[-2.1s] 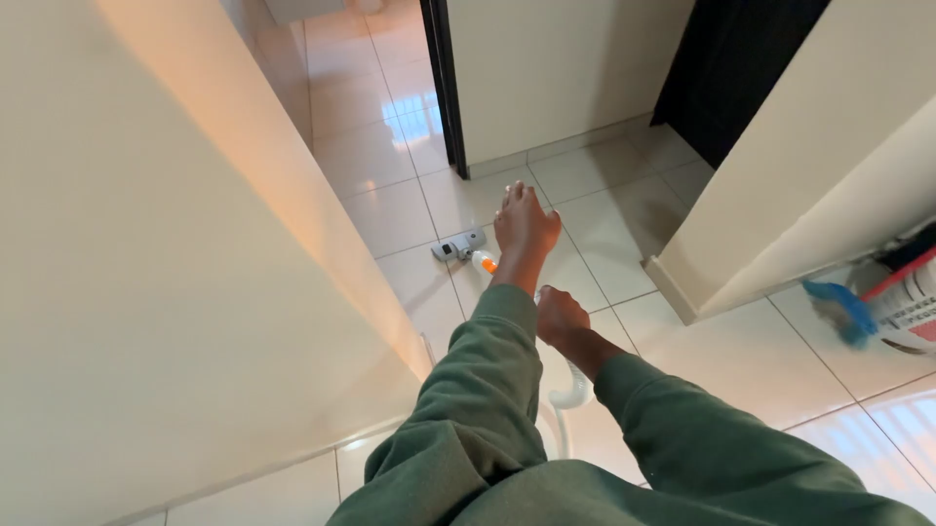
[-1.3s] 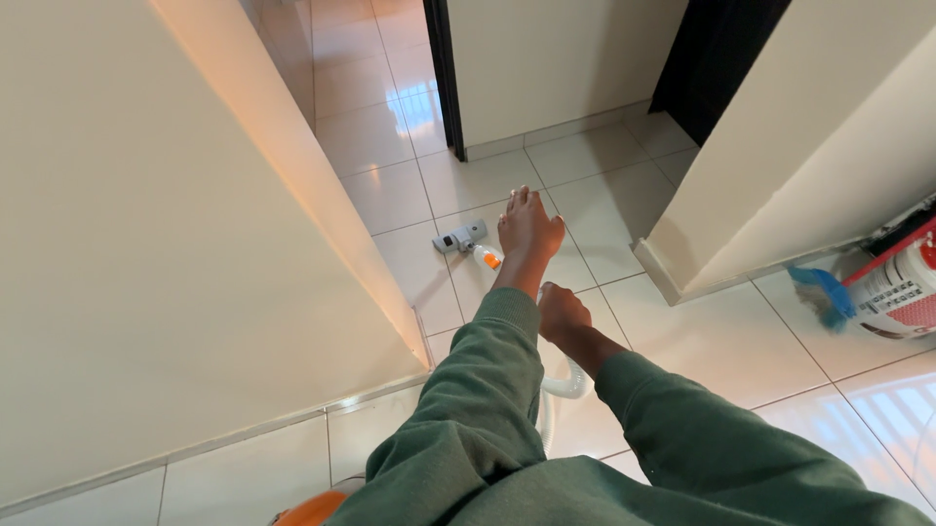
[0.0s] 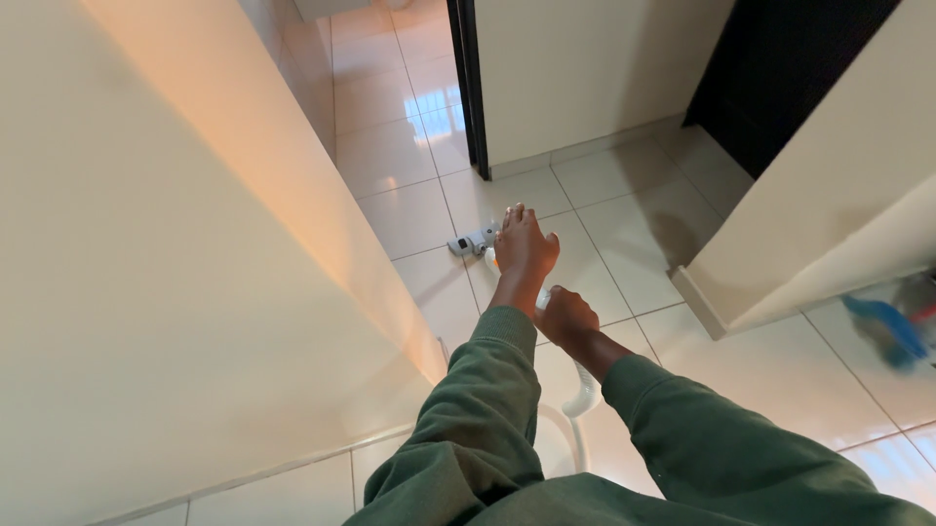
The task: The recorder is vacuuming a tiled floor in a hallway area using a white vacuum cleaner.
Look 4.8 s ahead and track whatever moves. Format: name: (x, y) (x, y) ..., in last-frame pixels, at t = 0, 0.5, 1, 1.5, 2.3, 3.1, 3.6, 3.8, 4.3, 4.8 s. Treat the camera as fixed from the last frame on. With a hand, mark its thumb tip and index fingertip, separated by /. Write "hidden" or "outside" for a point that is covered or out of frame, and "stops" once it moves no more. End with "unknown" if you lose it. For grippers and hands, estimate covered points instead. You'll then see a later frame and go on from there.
white vacuum cleaner wand with hose and floor head: (524, 282) (520, 255) (506, 225) (513, 231) (538, 268) (535, 264) (525, 254) (521, 241) (512, 233) (523, 246)
left hand: (552, 236)/(528, 210) (539, 217)/(516, 192) (526, 191)/(503, 168) (532, 195)/(508, 173) (552, 222)/(527, 198) (547, 223)/(522, 198) (529, 222)/(505, 200) (523, 217)/(499, 196) (515, 209)/(492, 188) (533, 209)/(512, 185)
right hand: (521, 307)/(550, 308) (516, 272)/(540, 277) (501, 230)/(524, 245) (505, 241)/(530, 254) (528, 283)/(559, 290) (527, 280)/(560, 282) (521, 269)/(546, 273) (513, 254)/(541, 258) (502, 247)/(531, 252) (514, 265)/(542, 269)

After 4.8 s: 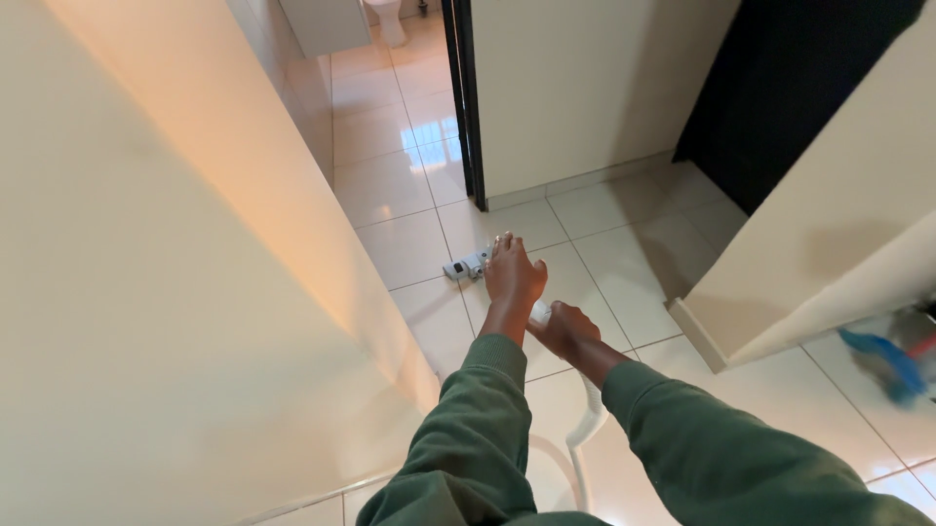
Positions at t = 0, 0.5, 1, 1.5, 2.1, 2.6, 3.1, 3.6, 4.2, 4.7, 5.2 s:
white vacuum cleaner wand with hose and floor head: (528, 300) (535, 337) (543, 371) (531, 372) (505, 368) (526, 388) (540, 392) (559, 397) (559, 388) (553, 368) (547, 327)
left hand: (539, 262)/(516, 237) (545, 293)/(517, 264) (546, 323)/(515, 292) (543, 322)/(516, 289) (514, 325)/(496, 292) (547, 366)/(524, 331) (541, 369)/(503, 324) (565, 374)/(532, 323) (570, 368)/(542, 313) (564, 356)/(540, 317) (545, 315)/(532, 290)
right hand: (520, 320)/(547, 322) (536, 364)/(560, 355) (548, 403)/(573, 394) (529, 400)/(556, 391) (503, 398)/(536, 388) (506, 411)/(534, 411) (523, 415)/(560, 418) (544, 418)/(577, 428) (541, 399)/(569, 418) (536, 383)/(562, 396) (537, 344)/(565, 349)

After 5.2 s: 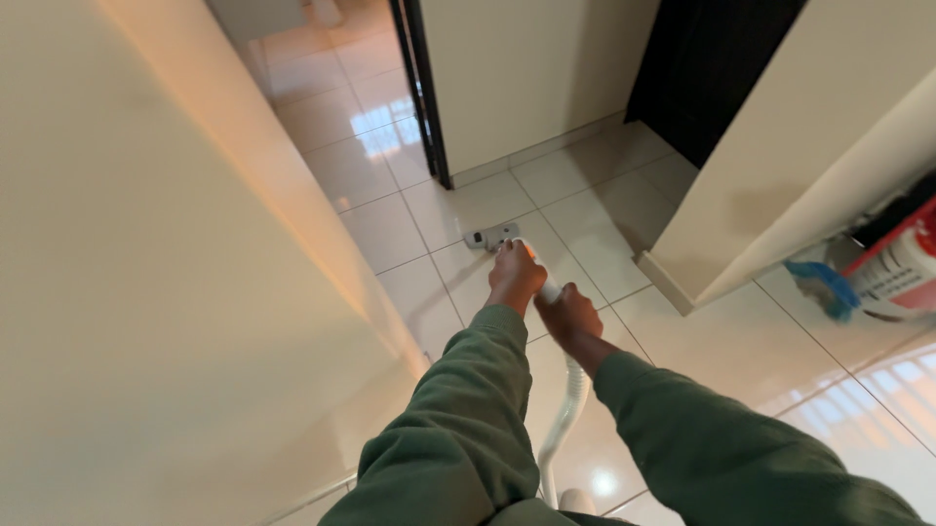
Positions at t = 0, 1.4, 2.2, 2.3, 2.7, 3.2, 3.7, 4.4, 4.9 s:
white vacuum cleaner wand with hose and floor head: (541, 281) (540, 303) (536, 334) (542, 334) (563, 343) (577, 365) (562, 379) (537, 411) (525, 415)
left hand: (538, 270)/(523, 249) (556, 272)/(535, 237) (553, 300)/(533, 260) (557, 299)/(537, 259) (576, 303)/(552, 264) (579, 335)/(554, 294) (579, 341)/(556, 296) (565, 374)/(553, 328) (551, 376)/(537, 329)
right hand: (534, 296)/(560, 300) (528, 323)/(556, 327) (518, 353)/(554, 362) (525, 355)/(559, 363) (556, 367)/(584, 364) (575, 391)/(600, 384) (548, 403)/(586, 406) (520, 433)/(562, 438) (511, 450)/(546, 448)

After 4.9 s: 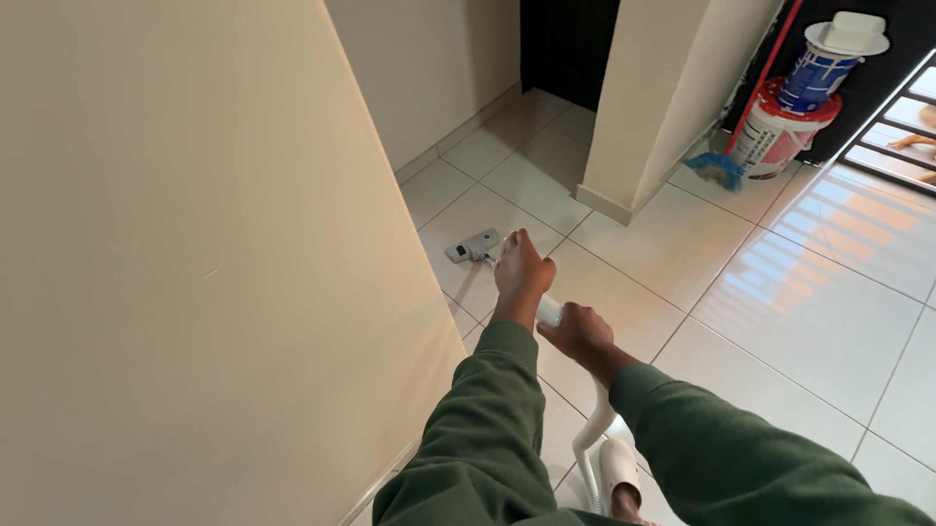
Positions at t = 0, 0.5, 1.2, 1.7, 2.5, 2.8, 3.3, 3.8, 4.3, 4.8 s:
white vacuum cleaner wand with hose and floor head: (538, 300) (543, 285) (558, 269) (575, 253) (572, 250) (563, 242) (562, 215) (553, 185) (541, 173) (548, 179)
left hand: (546, 260)/(522, 232) (547, 267)/(518, 251) (565, 266)/(532, 252) (587, 253)/(559, 239) (578, 245)/(556, 229) (575, 227)/(539, 193) (553, 189)/(519, 162) (540, 161)/(508, 131) (526, 154)/(501, 121) (532, 153)/(508, 121)
right hand: (538, 327)/(562, 320) (547, 312)/(555, 307) (563, 284)/(568, 295) (571, 268)/(579, 281) (567, 267)/(574, 250) (552, 253)/(563, 233) (559, 229)/(567, 200) (549, 200)/(557, 175) (536, 191)/(548, 168) (543, 196)/(553, 172)

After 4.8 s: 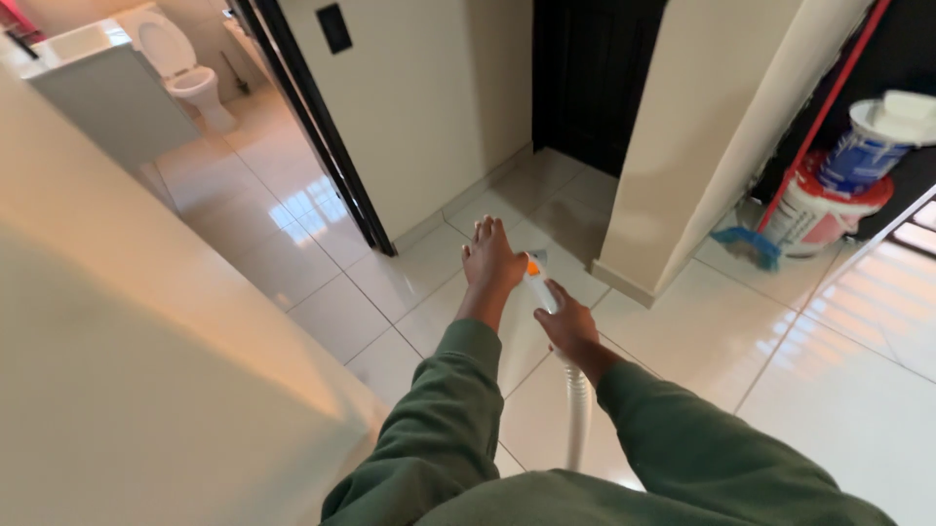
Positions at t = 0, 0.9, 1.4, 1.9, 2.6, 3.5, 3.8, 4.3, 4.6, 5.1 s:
white vacuum cleaner wand with hose and floor head: (543, 289) (545, 299) (548, 301) (550, 306) (558, 328) (565, 342) (566, 342) (559, 332) (552, 320) (544, 308)
left hand: (522, 257)/(495, 218) (530, 264)/(499, 228) (532, 265)/(499, 228) (537, 268)/(502, 231) (543, 285)/(506, 245) (555, 298)/(516, 258) (555, 299)/(518, 258) (551, 291)/(517, 253) (540, 281)/(508, 244) (535, 269)/(504, 234)
right hand: (536, 313)/(548, 278) (541, 326)/(552, 288) (544, 328)/(556, 290) (548, 335)/(557, 295) (557, 358)/(566, 316) (566, 375)/(573, 329) (564, 373)/(571, 327) (557, 361)/(565, 317) (549, 346)/(557, 304) (542, 334)/(551, 294)

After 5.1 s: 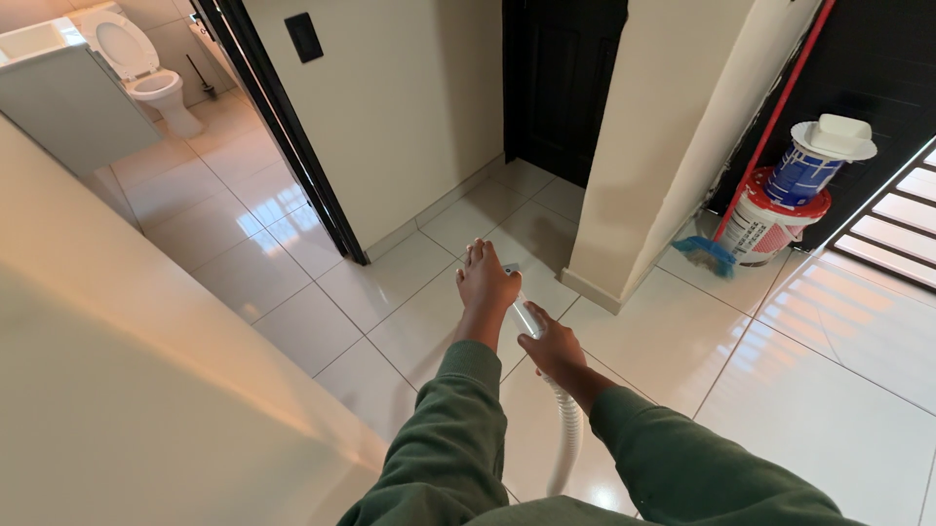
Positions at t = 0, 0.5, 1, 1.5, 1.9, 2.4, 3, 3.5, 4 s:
white vacuum cleaner wand with hose and floor head: (524, 314) (526, 317) (537, 338) (558, 379) (563, 398) (547, 364) (515, 310) (520, 293) (557, 322)
left hand: (514, 275)/(485, 241) (518, 277)/(488, 241) (530, 291)/(498, 254) (545, 333)/(506, 292) (544, 351)/(503, 309) (538, 314)/(503, 273) (509, 276)/(482, 237) (518, 265)/(493, 225) (548, 293)/(529, 249)
right hand: (521, 339)/(530, 300) (524, 344)/(532, 303) (536, 367)/(542, 324) (560, 414)/(563, 360) (568, 436)/(568, 380) (546, 398)/(553, 348) (510, 333)/(520, 294) (517, 310)/(522, 273) (565, 353)/(567, 310)

